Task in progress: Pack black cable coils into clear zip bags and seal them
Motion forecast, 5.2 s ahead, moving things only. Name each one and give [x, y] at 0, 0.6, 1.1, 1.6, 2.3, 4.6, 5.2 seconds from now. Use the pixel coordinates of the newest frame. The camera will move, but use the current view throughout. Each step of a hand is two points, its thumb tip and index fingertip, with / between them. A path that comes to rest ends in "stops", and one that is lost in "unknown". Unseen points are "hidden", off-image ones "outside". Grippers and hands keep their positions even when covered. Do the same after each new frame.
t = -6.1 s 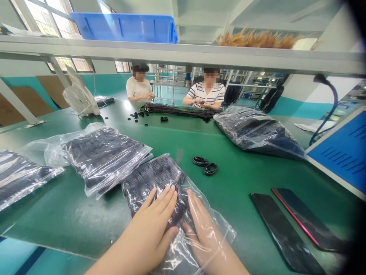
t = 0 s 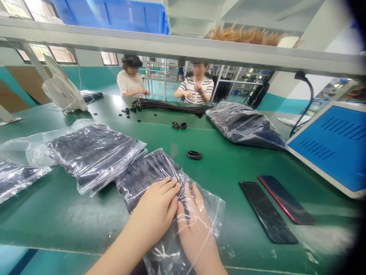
clear zip bag of black cable coils: [164, 206] [164, 205] [166, 200] [164, 193] [163, 200] [163, 203] [168, 205]
black cable coil: [194, 155] [194, 155] [194, 155] [194, 155] [221, 175] hidden hidden
left hand: [174, 196]/[181, 185] [178, 197]/[183, 180] [183, 194]/[185, 179] [182, 192]/[185, 178] [199, 201]/[188, 180] [212, 216]/[212, 218] [186, 183]/[188, 178]
right hand: [181, 204]/[187, 185] [188, 189]/[187, 178] [194, 196]/[196, 181] [238, 174]/[233, 172] [223, 173]/[224, 172] unknown

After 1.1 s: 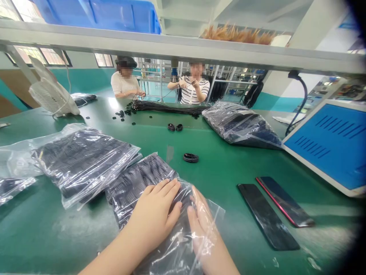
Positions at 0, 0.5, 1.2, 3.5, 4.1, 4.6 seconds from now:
clear zip bag of black cable coils: [160, 210] [158, 203] [158, 210] [156, 216] [163, 215] [162, 216]
black cable coil: [190, 158] [190, 158] [218, 180] hidden hidden hidden
left hand: [178, 203]/[180, 186] [178, 201]/[181, 185] [195, 210]/[184, 186] [209, 229]/[209, 230] [181, 191]/[184, 185] [183, 191]/[183, 188]
right hand: [190, 204]/[193, 187] [236, 179]/[230, 177] [221, 178]/[221, 176] unknown

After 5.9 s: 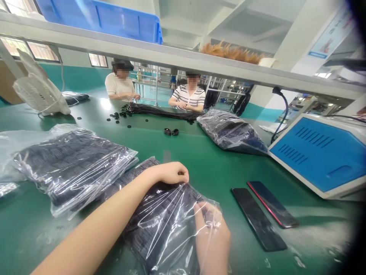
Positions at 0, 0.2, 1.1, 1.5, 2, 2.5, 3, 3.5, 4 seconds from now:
clear zip bag of black cable coils: [163, 219] [161, 218] [158, 216] [158, 215] [159, 215] [160, 212] stops
left hand: [190, 182]/[185, 183] [183, 178]/[185, 178] [177, 193]/[179, 199] [178, 193]/[177, 203] [182, 197]/[182, 190] [180, 191]/[180, 190] [183, 182]/[182, 189] [186, 180]/[185, 188] [187, 178]/[186, 184]
right hand: [197, 204]/[198, 206] [199, 202]/[203, 199] [199, 193]/[198, 188] [197, 190]/[193, 186] [203, 199]/[202, 197] [201, 191]/[190, 184] [202, 194]/[188, 183] [208, 200]/[189, 184] [204, 196]/[196, 188]

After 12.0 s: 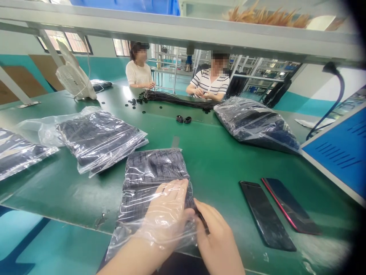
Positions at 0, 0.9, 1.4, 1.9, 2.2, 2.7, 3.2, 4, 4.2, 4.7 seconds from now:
left hand: [192, 208]/[186, 181] [193, 209]/[189, 183] [190, 203]/[189, 180] [191, 202]/[189, 181] [192, 198]/[189, 179] [190, 198]/[187, 178] [187, 202]/[191, 179] [188, 203]/[188, 179] [184, 202]/[190, 180] [188, 199]/[189, 178]
right hand: [199, 213]/[193, 201] [204, 216]/[198, 200] [211, 234]/[205, 208] [197, 213]/[197, 202] [208, 215]/[202, 210] [207, 221]/[200, 213] [199, 222]/[191, 219] [203, 213]/[195, 213] [201, 212]/[192, 218] [203, 227]/[192, 220]

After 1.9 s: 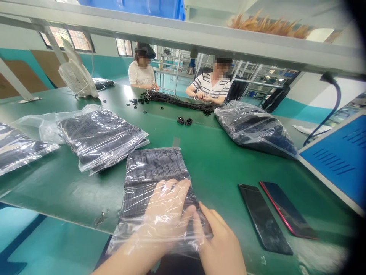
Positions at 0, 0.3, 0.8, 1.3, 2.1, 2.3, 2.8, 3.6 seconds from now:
left hand: [191, 203]/[189, 182] [193, 199]/[190, 180] [191, 199]/[187, 179] [187, 203]/[191, 180] [188, 204]/[189, 180] [184, 203]/[190, 181] [188, 200]/[189, 179] [185, 202]/[178, 179]
right hand: [197, 214]/[196, 203] [208, 216]/[202, 212] [207, 222]/[199, 214] [199, 223]/[190, 220] [204, 214]/[194, 214] [202, 213]/[192, 219] [203, 227]/[191, 221] [211, 207]/[208, 199]

